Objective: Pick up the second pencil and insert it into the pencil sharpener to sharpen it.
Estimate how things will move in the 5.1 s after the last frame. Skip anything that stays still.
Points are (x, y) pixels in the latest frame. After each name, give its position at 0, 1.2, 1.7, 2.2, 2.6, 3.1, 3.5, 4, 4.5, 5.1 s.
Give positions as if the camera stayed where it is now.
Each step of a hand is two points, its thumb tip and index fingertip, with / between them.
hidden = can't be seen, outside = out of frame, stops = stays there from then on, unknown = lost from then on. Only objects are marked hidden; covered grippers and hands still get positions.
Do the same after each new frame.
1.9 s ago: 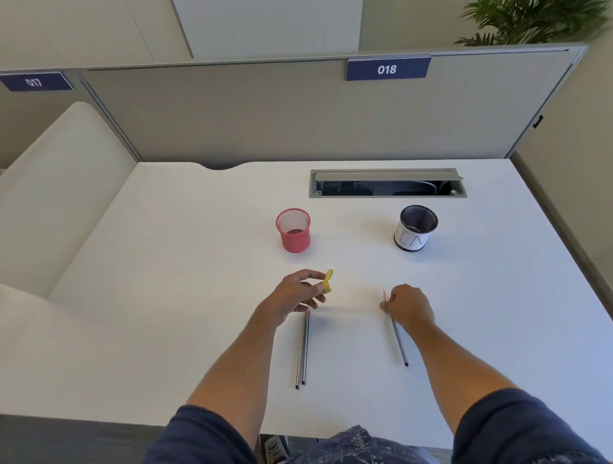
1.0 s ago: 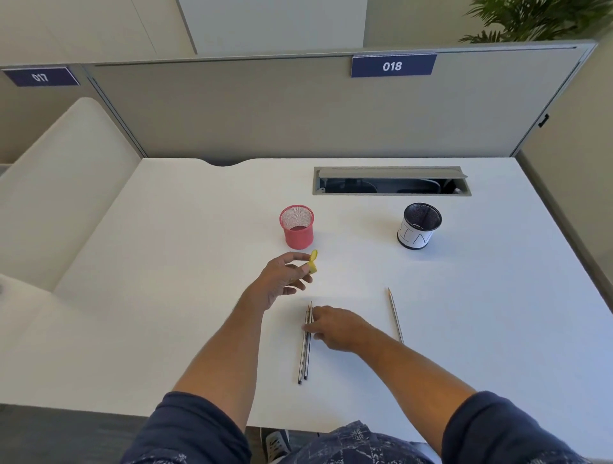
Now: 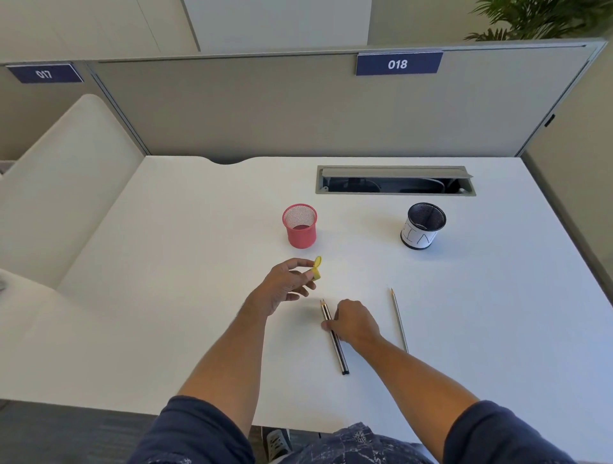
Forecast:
yellow pencil sharpener: (316, 272) (318, 275) (319, 272) (323, 263) (324, 263) (331, 273) (335, 272) (336, 281) (334, 271) (338, 270)
striped pencil: (336, 337) (330, 342) (352, 327) (363, 266) (362, 267) (364, 269) (373, 271) (370, 283) (367, 275) (377, 271)
left hand: (314, 275)/(315, 268) (316, 277)/(317, 272) (317, 275)/(318, 269) (322, 266)/(325, 262) (321, 265)/(326, 263) (327, 274)/(330, 280) (334, 274)/(333, 276) (331, 296)/(338, 279) (332, 280)/(332, 271) (335, 273)/(335, 273)
right hand: (326, 324)/(341, 325) (327, 330)/(339, 335) (343, 315)/(352, 315) (353, 269)/(352, 264) (353, 270)/(351, 265) (348, 275)/(346, 269) (352, 271)/(352, 272) (349, 280)/(353, 291) (351, 279)/(350, 275) (354, 271)/(351, 273)

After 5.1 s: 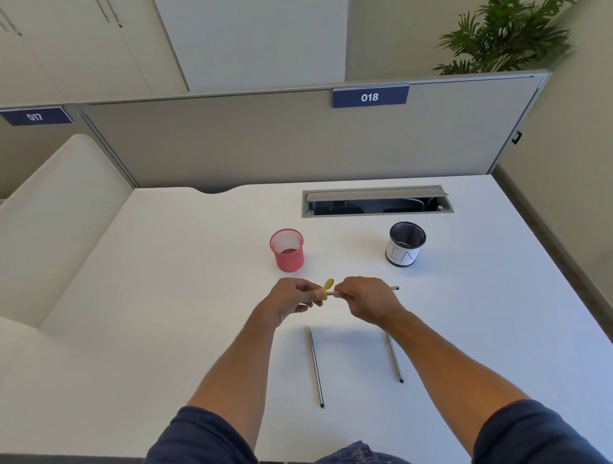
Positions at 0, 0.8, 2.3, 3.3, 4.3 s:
striped pencil: (361, 291) (355, 297) (356, 299) (361, 304) (366, 287)
left hand: (322, 295)/(323, 295) (324, 302)/(322, 294) (325, 305)/(322, 295) (328, 312)/(326, 301) (322, 283)/(322, 294)
right hand: (341, 292)/(339, 294) (342, 304)/(341, 299) (341, 305)/(342, 297) (342, 299)/(348, 315) (346, 290)/(351, 290)

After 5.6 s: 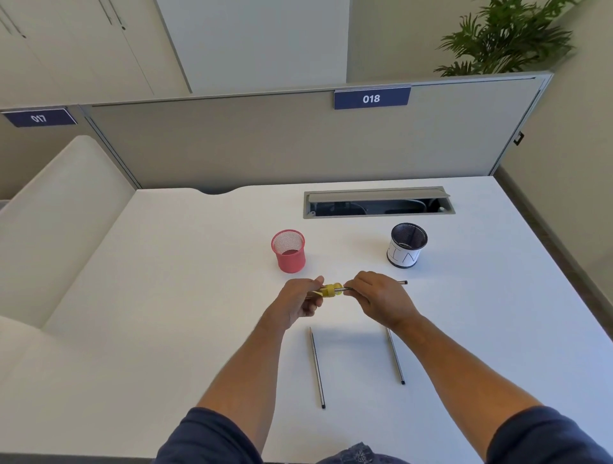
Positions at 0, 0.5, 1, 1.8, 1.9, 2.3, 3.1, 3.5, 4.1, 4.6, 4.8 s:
yellow pencil sharpener: (329, 290) (332, 299) (333, 296) (333, 300) (332, 302) (335, 302) (330, 293) (335, 301) (328, 296) (326, 293) (329, 298)
striped pencil: (368, 286) (369, 300) (364, 301) (369, 300) (369, 301) (364, 306) (369, 288) (371, 304) (361, 295) (365, 288) (363, 297)
left hand: (323, 279)/(324, 291) (329, 307)/(328, 300) (333, 294)/(328, 296) (331, 302)/(327, 299) (331, 304)/(328, 299) (328, 313)/(325, 301) (326, 281)/(326, 293) (333, 311)/(328, 301) (325, 288)/(321, 298) (322, 283)/(323, 293) (324, 295)/(323, 297)
right hand: (348, 289)/(351, 286) (351, 299)/(349, 307) (349, 305)/(351, 302) (348, 298)/(347, 304) (346, 300)/(349, 309) (343, 301)/(348, 315) (347, 293)/(349, 290) (347, 300)/(348, 314) (347, 296)/(349, 294) (352, 289)/(356, 289) (353, 295)/(354, 298)

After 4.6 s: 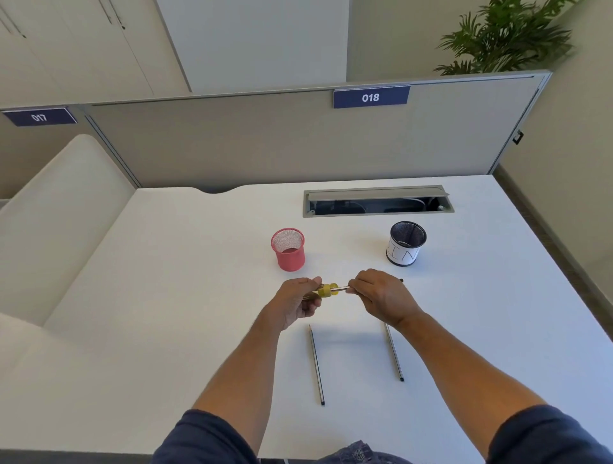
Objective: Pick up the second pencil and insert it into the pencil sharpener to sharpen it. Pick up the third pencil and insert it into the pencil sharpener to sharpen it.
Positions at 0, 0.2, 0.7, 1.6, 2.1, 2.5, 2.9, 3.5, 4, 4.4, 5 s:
yellow pencil sharpener: (326, 291) (328, 295) (332, 296) (329, 291) (332, 300) (333, 299) (320, 296) (319, 297) (313, 290) (309, 295) (307, 287)
striped pencil: (364, 285) (362, 294) (362, 302) (366, 285) (364, 301) (365, 306) (408, 307) (407, 344) (413, 349) stops
striped pencil: (316, 365) (316, 365) (316, 365) (316, 365) (316, 365) (316, 365) (316, 365) (316, 365) (316, 365) (323, 361) (344, 311)
left hand: (321, 281)/(322, 290) (324, 293)/(322, 294) (329, 305)/(324, 294) (326, 278)/(328, 289) (332, 307)/(329, 298) (330, 310)/(328, 299) (323, 300)/(320, 296) (319, 301)/(317, 298) (311, 293)/(311, 294) (309, 298)/(308, 297) (305, 289)/(306, 290)
right hand: (351, 287)/(355, 286) (352, 293)/(354, 296) (348, 297)/(351, 308) (354, 291)/(355, 290) (349, 300)/(352, 312) (353, 301)/(356, 313) (398, 303)/(402, 310) (398, 326)/(404, 327) (315, 344)/(340, 353) (324, 354)/(327, 352) (344, 313)/(347, 313)

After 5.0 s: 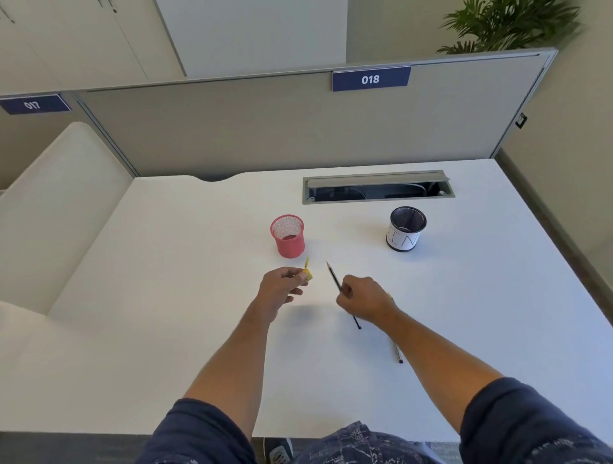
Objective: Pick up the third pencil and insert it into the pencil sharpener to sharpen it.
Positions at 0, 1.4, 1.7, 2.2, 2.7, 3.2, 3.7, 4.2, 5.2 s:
yellow pencil sharpener: (306, 273) (314, 274) (329, 268) (335, 273) (343, 281) (328, 273) (334, 279) stops
striped pencil: (344, 296) (348, 275) (366, 267) (367, 276) (374, 291) (367, 267) (367, 281) stops
left hand: (305, 275)/(306, 276) (309, 269)/(313, 275) (324, 267)/(328, 268) (328, 279)/(330, 270) (333, 291)/(334, 279) (320, 262)/(322, 274) (330, 277)/(330, 279) (335, 283)/(333, 280) (331, 282)/(329, 282)
right hand: (343, 297)/(347, 298) (343, 274)/(341, 271) (349, 269)/(353, 269) (349, 274)/(354, 281) (351, 281)/(354, 295) (347, 273)/(347, 268) (350, 278)/(354, 284) (354, 293)/(355, 288) (351, 282)/(356, 290)

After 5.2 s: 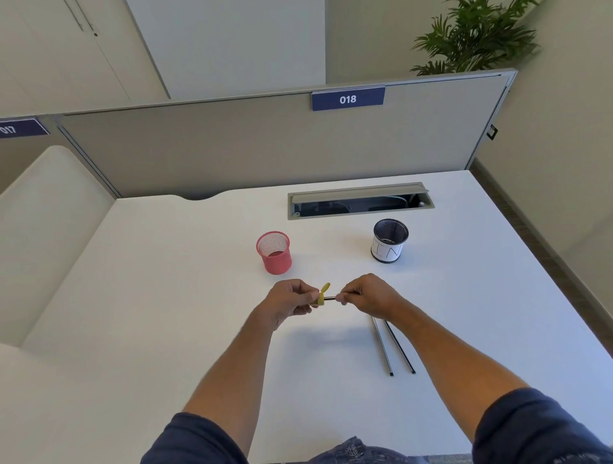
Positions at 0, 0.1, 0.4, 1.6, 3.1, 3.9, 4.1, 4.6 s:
striped pencil: (353, 298) (354, 301) (355, 310) (355, 296) (353, 293) (352, 299) (351, 293) (351, 280)
left hand: (318, 297)/(316, 297) (320, 302)/(316, 299) (319, 312)/(315, 302) (319, 296)/(318, 296) (317, 291)/(315, 295) (321, 298)/(318, 294) (316, 287)/(313, 291) (310, 279)/(312, 291)
right hand: (338, 296)/(343, 304) (337, 299)/(344, 308) (335, 303)/(347, 321) (343, 295)/(344, 298) (341, 292)/(342, 296) (335, 297)/(340, 300) (337, 298)/(336, 293) (337, 284)/(337, 284)

